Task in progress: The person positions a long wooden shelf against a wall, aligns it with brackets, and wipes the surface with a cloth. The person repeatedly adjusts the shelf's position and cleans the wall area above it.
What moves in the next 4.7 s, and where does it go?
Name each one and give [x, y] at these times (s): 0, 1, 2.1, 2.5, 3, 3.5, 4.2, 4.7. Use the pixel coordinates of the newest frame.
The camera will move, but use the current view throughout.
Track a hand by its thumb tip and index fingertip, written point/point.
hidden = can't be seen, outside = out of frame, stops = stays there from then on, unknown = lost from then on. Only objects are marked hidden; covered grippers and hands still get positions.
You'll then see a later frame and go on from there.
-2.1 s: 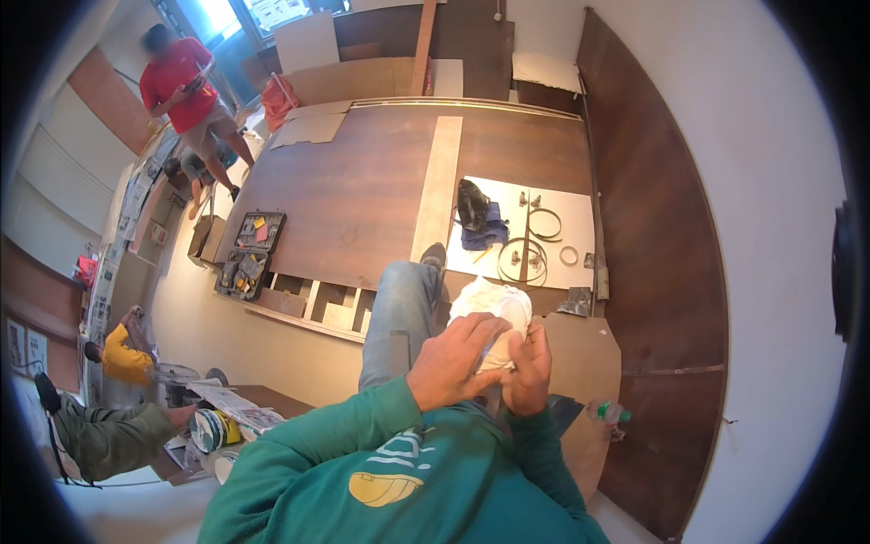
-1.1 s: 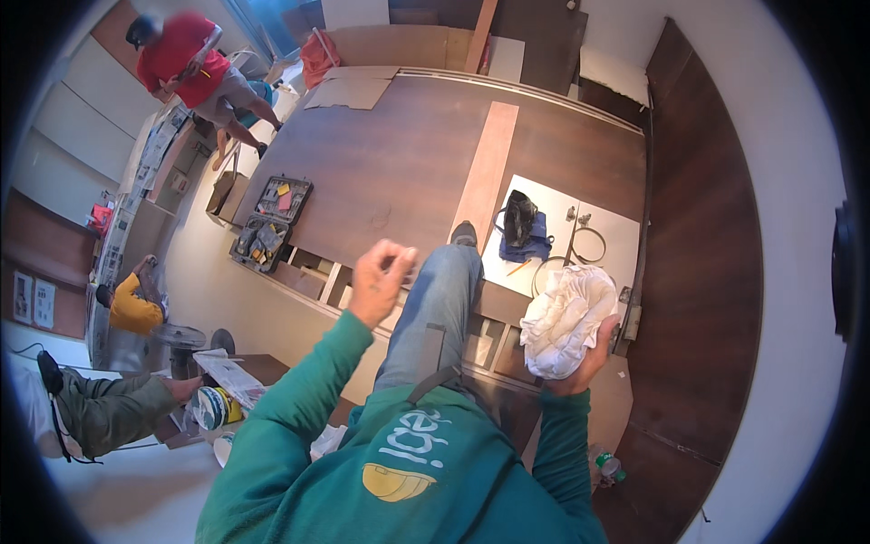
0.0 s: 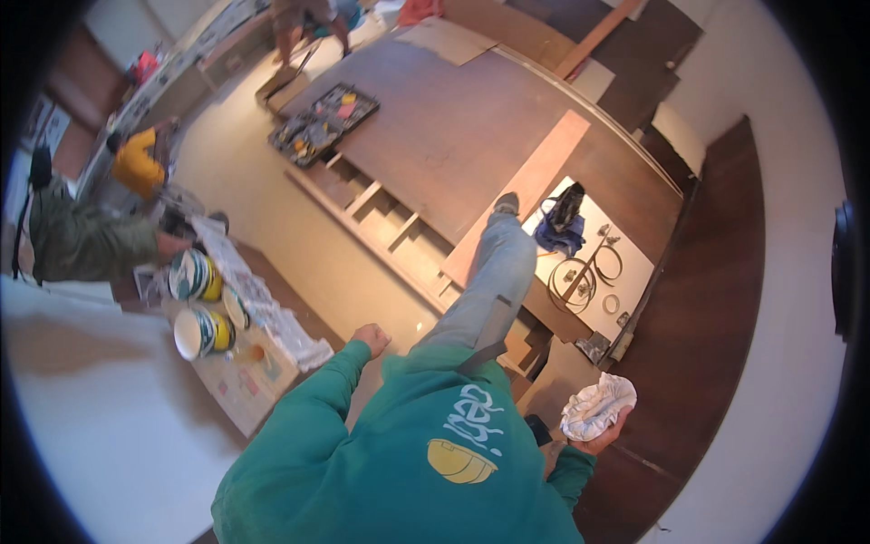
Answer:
white cloth rag: [597, 407] [801, 183] [735, 119] [754, 106] [732, 127] [706, 121] [640, 143] [703, 149]
left hand: [389, 338]/[381, 339] outside outside outside [535, 4]/outside outside outside [737, 4]/[738, 5]
right hand: [631, 411]/[615, 381] [797, 177]/[802, 178] [759, 129]/[748, 121] [780, 118]/[759, 107] [749, 132]/[751, 145] [720, 125]/[719, 138] [648, 146]/[647, 153] [713, 153]/[711, 164]

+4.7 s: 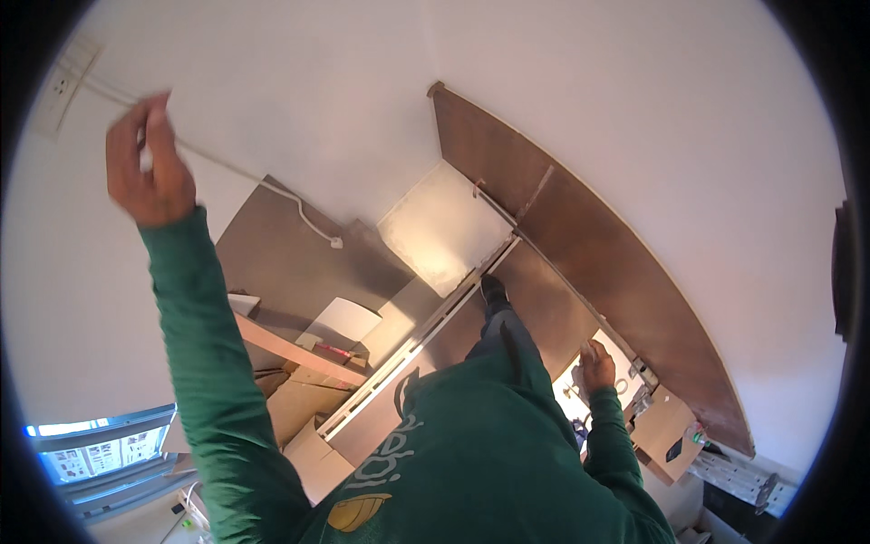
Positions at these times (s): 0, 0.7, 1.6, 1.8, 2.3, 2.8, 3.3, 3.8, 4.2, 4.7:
white cloth rag: [580, 375] [506, 157] [442, 123] [457, 124] [481, 159] [464, 181] [447, 125] [458, 141] [485, 140] [471, 141]
left hand: [156, 107]/[161, 93] outside unknown
right hand: [583, 350]/[587, 343] [503, 145]/[505, 134] [439, 111]/[449, 105] [446, 119]/[460, 113] [472, 154]/[476, 145] [456, 156]/[459, 148] [447, 105]/[451, 106] [479, 112]/[467, 116] [516, 111]/[487, 115] [467, 142]/[472, 125]

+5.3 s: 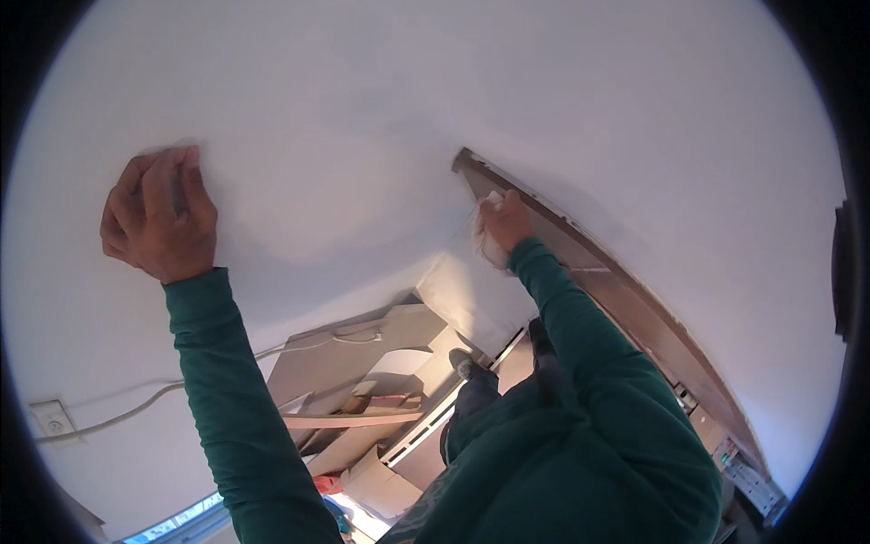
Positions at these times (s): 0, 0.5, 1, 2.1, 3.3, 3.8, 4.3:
white cloth rag: [485, 231] [479, 221] [476, 187] [443, 185] [459, 195] [456, 197] [488, 192]
right hand: [483, 202]/[497, 200] [465, 197]/[482, 188] [466, 172]/[480, 162] [457, 172]/[470, 166] [466, 172]/[481, 161] [464, 178]/[477, 168] [489, 189]/[501, 176]

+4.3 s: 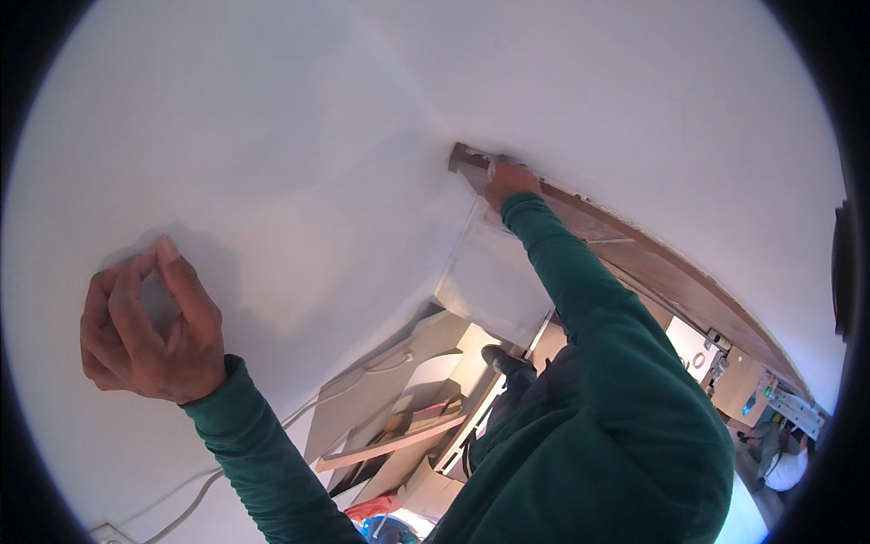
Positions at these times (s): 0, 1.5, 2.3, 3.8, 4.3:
white cloth rag: [491, 184] [470, 192] [506, 204] [567, 236] [607, 272]
left hand: [160, 240]/[140, 257] [209, 212]/[184, 233] [218, 215]/[189, 232] [211, 211]/[174, 230] [211, 212]/[176, 238]
right hand: [492, 181]/[500, 165] [480, 180]/[483, 175] [507, 191]/[516, 183] [581, 221]/[586, 210] [616, 247]/[618, 226]

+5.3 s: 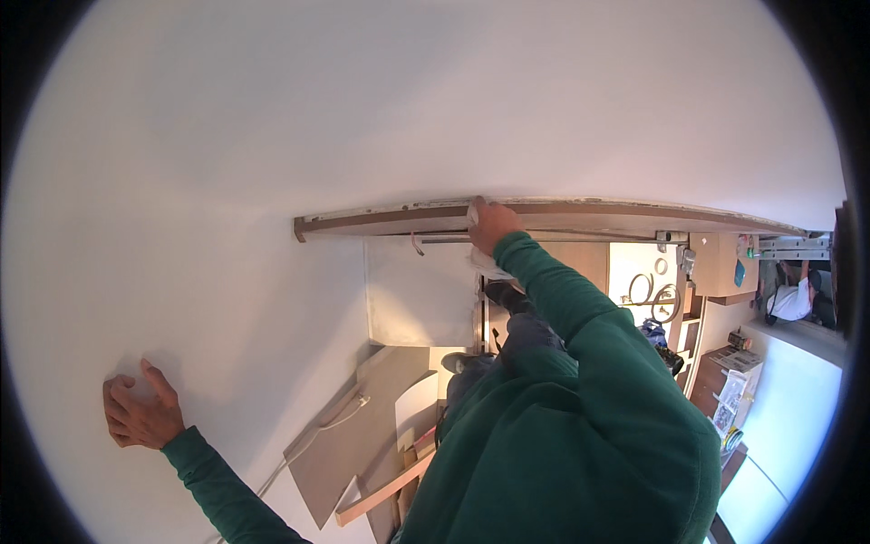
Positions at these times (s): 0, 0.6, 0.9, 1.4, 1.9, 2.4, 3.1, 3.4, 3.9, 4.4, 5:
white cloth rag: [480, 248] [530, 254] [551, 248] [550, 250] [598, 255] [520, 254] [500, 257] [437, 255] [343, 261] [522, 304] [646, 374]
left hand: [138, 362]/[128, 383] [135, 359]/[124, 378] [140, 357]/[122, 375] [142, 357]/[122, 375] [131, 365]/[118, 381] [135, 362]/[125, 381] [140, 361]/[131, 382] [141, 364]/[133, 386] [144, 361]/[136, 384] [210, 336]/[205, 326] [394, 232]/[393, 207]
right hand: [481, 226]/[485, 203] [530, 229]/[537, 214] [554, 224]/[554, 211] [558, 222]/[564, 209] [592, 224]/[591, 205] [528, 227]/[533, 204] [497, 228]/[503, 206] [430, 232]/[436, 213] [338, 241]/[343, 229] [509, 282]/[508, 250] [644, 360]/[653, 351]

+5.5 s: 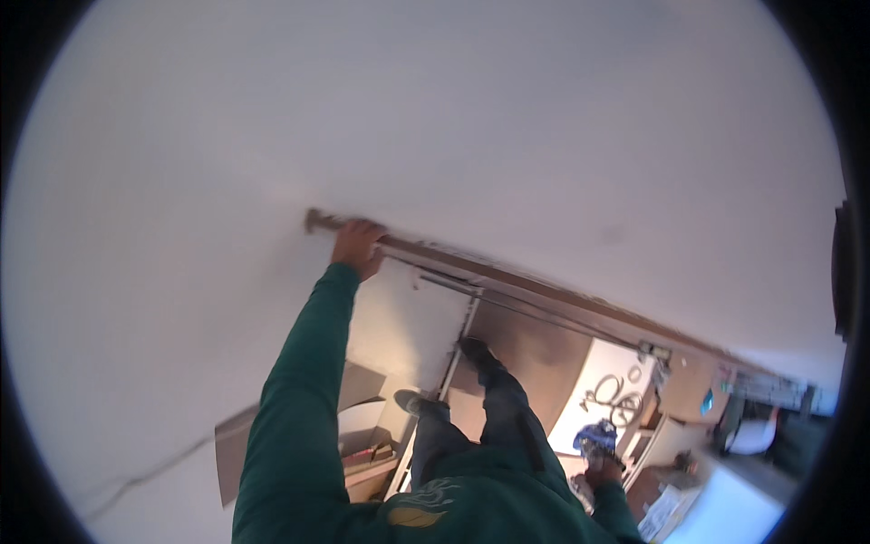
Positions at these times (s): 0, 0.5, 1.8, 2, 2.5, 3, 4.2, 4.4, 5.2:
white cloth rag: [587, 483] [562, 465] [549, 492] [550, 495] [554, 490] [552, 497] [555, 490] [556, 484] [571, 476]
left hand: [369, 252]/[372, 234] [384, 234]/[383, 228] [306, 218]/[303, 210] [314, 226]/[311, 219] [420, 264]/[414, 244] [415, 261]/[416, 249] [372, 276]/[378, 281] [366, 381]/[360, 391] [335, 455]/[330, 453]
right hand: [586, 465]/[595, 455] [568, 458]/[576, 457] [562, 481]/[562, 486] [557, 482]/[563, 484] [560, 473]/[566, 473] [559, 483]/[562, 482] [561, 475]/[568, 475] [558, 470]/[564, 470] [573, 462]/[580, 460]

